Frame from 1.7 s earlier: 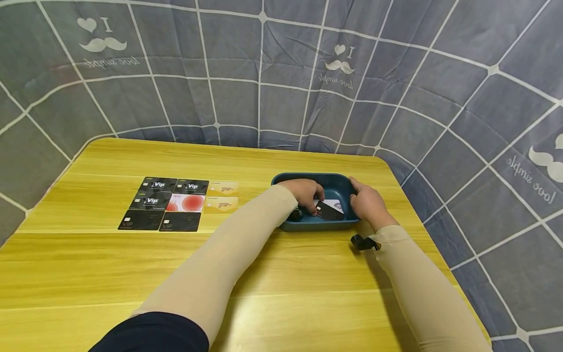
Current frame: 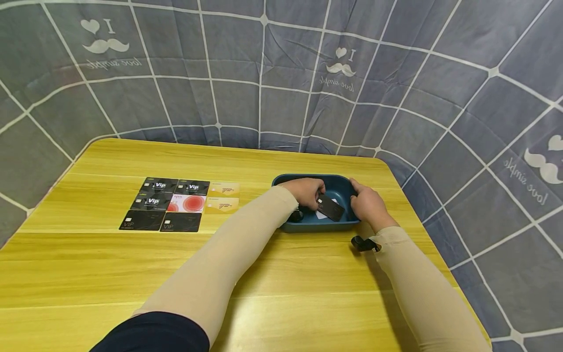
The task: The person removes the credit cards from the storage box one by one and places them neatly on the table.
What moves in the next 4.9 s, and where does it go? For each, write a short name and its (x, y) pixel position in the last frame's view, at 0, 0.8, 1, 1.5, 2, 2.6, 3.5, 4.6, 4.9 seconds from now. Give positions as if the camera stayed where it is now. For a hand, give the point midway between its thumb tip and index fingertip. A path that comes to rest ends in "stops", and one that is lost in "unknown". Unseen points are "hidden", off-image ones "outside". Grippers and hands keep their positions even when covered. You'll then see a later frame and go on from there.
black VIP chip card: (330, 208) (331, 207) (331, 207) (330, 207) (331, 205) (333, 204) (327, 179) (246, 188) (230, 202)
left hand: (318, 201) (320, 200) (320, 200) (320, 200) (321, 198) (321, 198) (312, 174) (230, 187) (214, 200)

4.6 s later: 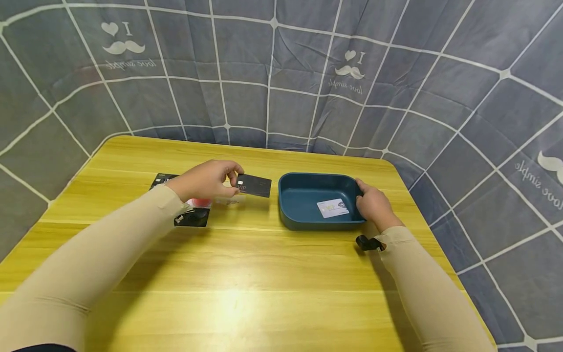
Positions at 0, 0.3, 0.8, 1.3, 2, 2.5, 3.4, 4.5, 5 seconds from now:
black VIP chip card: (253, 186) (237, 199) (227, 215) (224, 220) (226, 225) (229, 223) (229, 222) (231, 227) (231, 227)
left hand: (237, 184) (222, 197) (211, 212) (209, 220) (211, 226) (214, 225) (214, 224) (289, 185) (336, 178)

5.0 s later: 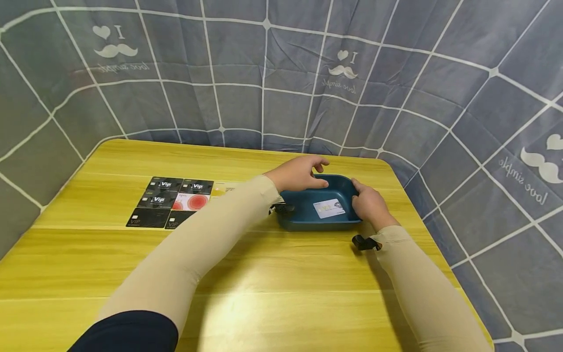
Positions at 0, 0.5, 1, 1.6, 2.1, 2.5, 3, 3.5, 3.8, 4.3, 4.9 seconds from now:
left hand: (326, 175) (332, 186) (329, 199) (329, 207) (327, 208) (322, 210) (323, 208) (321, 208) (321, 207) (322, 208) (323, 213)

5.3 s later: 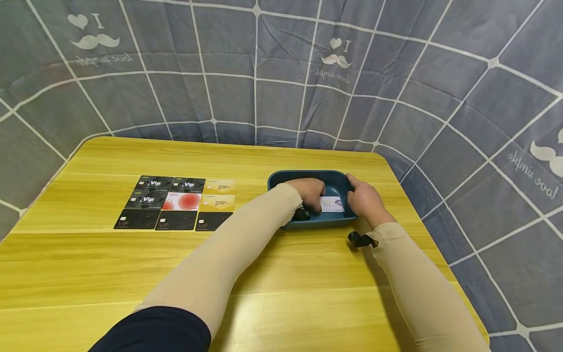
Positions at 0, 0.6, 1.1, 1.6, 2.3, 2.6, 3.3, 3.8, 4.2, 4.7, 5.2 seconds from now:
white credit card: (331, 204) (331, 204) (333, 192) (307, 168) (219, 158) (179, 157) (115, 177) (112, 182) (114, 184) (114, 186) (116, 193)
left hand: (316, 209) (318, 204) (321, 189) (294, 167) (206, 156) (168, 159) (103, 178) (99, 182) (99, 181) (100, 182) (98, 187)

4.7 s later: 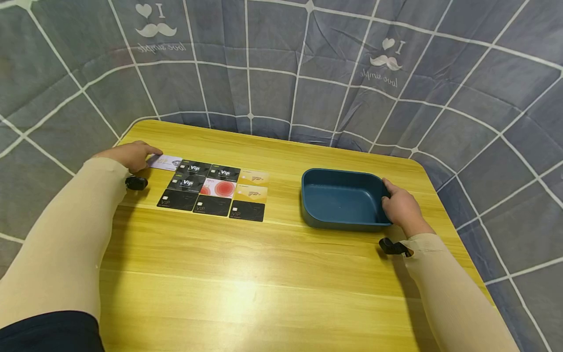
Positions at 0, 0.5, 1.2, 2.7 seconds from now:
white credit card: (165, 162) (165, 169) (172, 171) (172, 171)
left hand: (148, 158) (147, 163) (142, 153) (184, 143)
right hand: (383, 187) (384, 188) (385, 185) (394, 178)

